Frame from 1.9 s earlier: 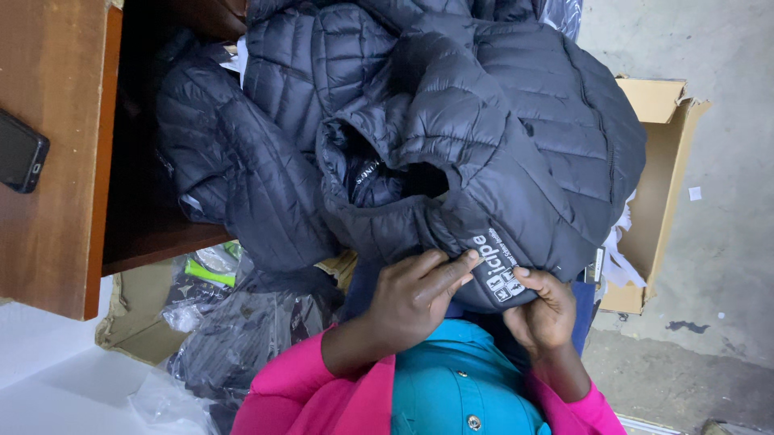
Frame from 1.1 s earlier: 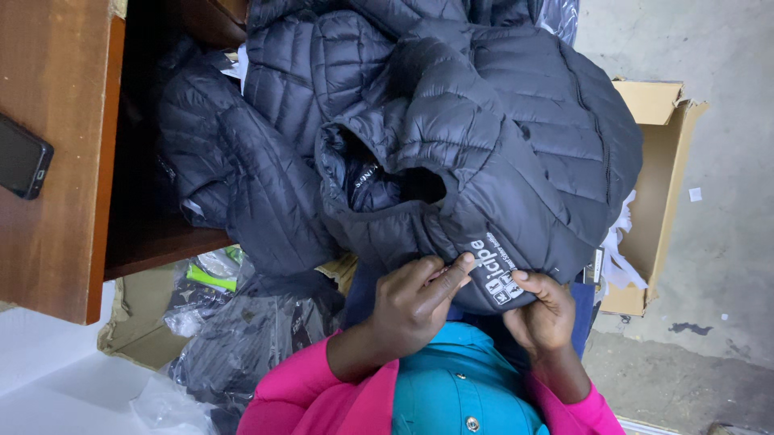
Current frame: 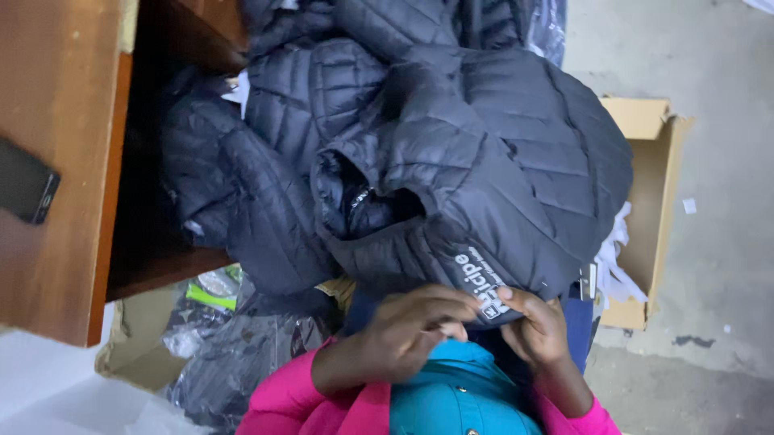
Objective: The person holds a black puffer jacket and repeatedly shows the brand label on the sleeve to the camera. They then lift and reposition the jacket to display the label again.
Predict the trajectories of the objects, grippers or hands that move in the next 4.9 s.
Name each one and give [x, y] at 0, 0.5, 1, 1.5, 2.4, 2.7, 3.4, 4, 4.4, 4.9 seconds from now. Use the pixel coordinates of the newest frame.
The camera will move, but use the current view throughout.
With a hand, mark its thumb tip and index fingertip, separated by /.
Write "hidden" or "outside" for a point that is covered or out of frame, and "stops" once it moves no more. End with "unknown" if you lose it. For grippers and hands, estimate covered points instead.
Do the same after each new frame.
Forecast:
small metal thread snips: [450, 327] [468, 301] [457, 303] [457, 300] [458, 292] [454, 297] [455, 296] stops
left hand: [446, 330]/[468, 332] [466, 317]/[473, 285] [449, 317]/[463, 292] [446, 315]/[461, 291] [449, 309]/[461, 291] [446, 312]/[457, 295] [446, 309]/[459, 295] [448, 303]/[451, 302] [449, 309]/[454, 303] [448, 301]/[449, 306]
right hand: [500, 313]/[502, 295] [509, 302]/[511, 260] [509, 304]/[516, 256] [508, 304]/[514, 254] [505, 291]/[507, 255] [503, 296]/[505, 258] [505, 292]/[508, 256] [500, 295]/[501, 264] stops

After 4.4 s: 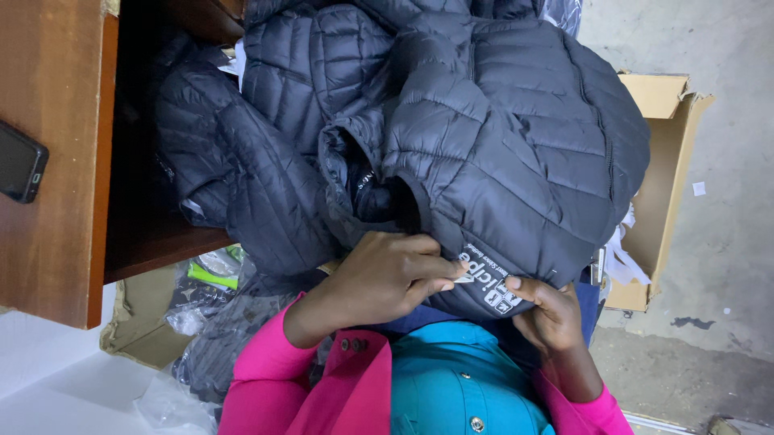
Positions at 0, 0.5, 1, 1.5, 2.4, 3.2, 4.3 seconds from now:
small metal thread snips: [463, 278] [461, 274] [459, 269] [463, 280] [466, 277] [446, 265] [474, 285]
left hand: [454, 293]/[459, 287] [453, 286]/[454, 290] [452, 288]/[459, 286] [452, 296]/[459, 289] [454, 291]/[466, 287] [455, 298]/[444, 238] [471, 305]/[476, 272]
right hand: [508, 281]/[509, 249] [503, 284]/[505, 253] [506, 286]/[510, 255] [509, 285]/[511, 253] [511, 281]/[511, 246] [504, 294]/[515, 278] [511, 296]/[517, 284]

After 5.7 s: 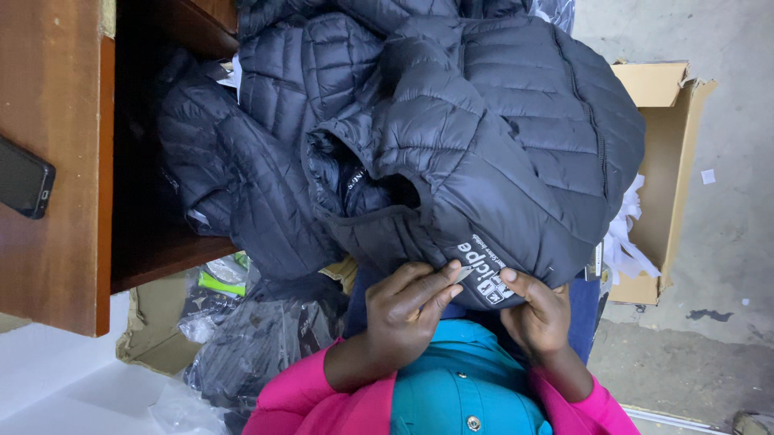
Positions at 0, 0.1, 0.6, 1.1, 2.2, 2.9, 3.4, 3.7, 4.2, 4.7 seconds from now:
small metal thread snips: [462, 274] [461, 274] [465, 273] [468, 290] [473, 285] [473, 285] [476, 284] [478, 279] [475, 278] [471, 286]
left hand: [459, 291]/[459, 271] [459, 290]/[460, 272] [461, 290]/[461, 272] [470, 307]/[468, 279] [475, 303]/[472, 274] [474, 301]/[472, 274] [477, 302]/[474, 274] [473, 293]/[477, 277] [470, 290]/[473, 273] [473, 302]/[471, 276]
right hand: [500, 290]/[507, 280] [498, 288]/[507, 280] [503, 281]/[509, 276] [506, 284]/[507, 272] [516, 271]/[524, 245] [520, 270]/[530, 232] stops

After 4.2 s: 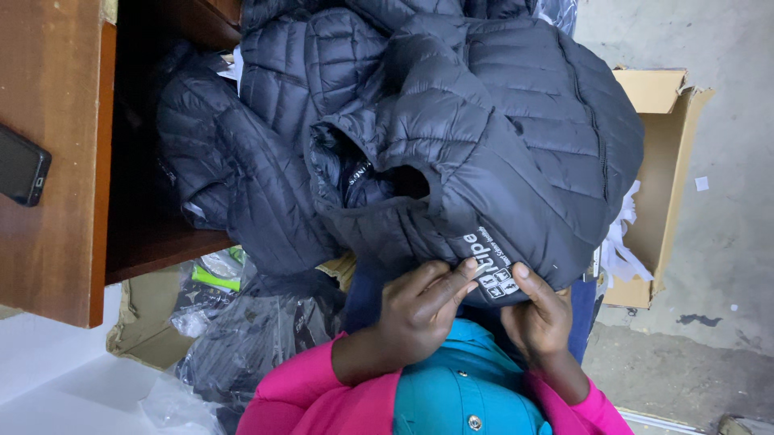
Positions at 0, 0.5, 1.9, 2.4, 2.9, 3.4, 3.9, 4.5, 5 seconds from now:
small metal thread snips: [476, 277] [472, 285] [462, 291] [464, 286] [466, 286] [466, 285] [469, 277] [474, 294] [472, 300]
left hand: [471, 289]/[475, 271] [474, 301]/[472, 275] [459, 306]/[455, 298] [461, 306]/[458, 294] [460, 300]/[456, 295] [460, 301]/[460, 292] [462, 291]/[463, 281] [472, 312]/[469, 286] [469, 316]/[471, 292]
right hand: [522, 273]/[537, 232] [523, 271]/[537, 233] [496, 261]/[498, 238] [499, 267]/[496, 248] [493, 269]/[493, 250] [492, 263]/[491, 245] [502, 261]/[498, 236] [507, 273]/[514, 234] [509, 292]/[504, 268]

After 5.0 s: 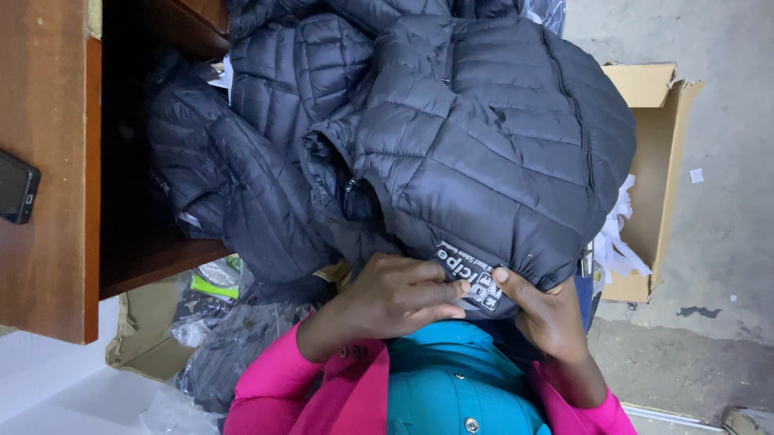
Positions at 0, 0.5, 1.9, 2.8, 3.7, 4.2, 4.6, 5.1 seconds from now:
small metal thread snips: [466, 303] [463, 302] hidden [478, 292] [478, 285] [475, 277] [474, 282] [482, 290]
left hand: [463, 319]/[465, 295] [459, 318]/[462, 296] [445, 320]/[456, 277] [474, 310]/[473, 284] [471, 303]/[469, 285] [469, 298]/[467, 281] [468, 301]/[466, 284] [478, 308]/[473, 283]
right hand: [503, 292]/[498, 269] [493, 278]/[497, 241] [531, 265]/[538, 224] [526, 268]/[529, 224] [525, 267]/[536, 220] [526, 268]/[536, 221] [523, 267]/[535, 221] [526, 268]/[530, 230]

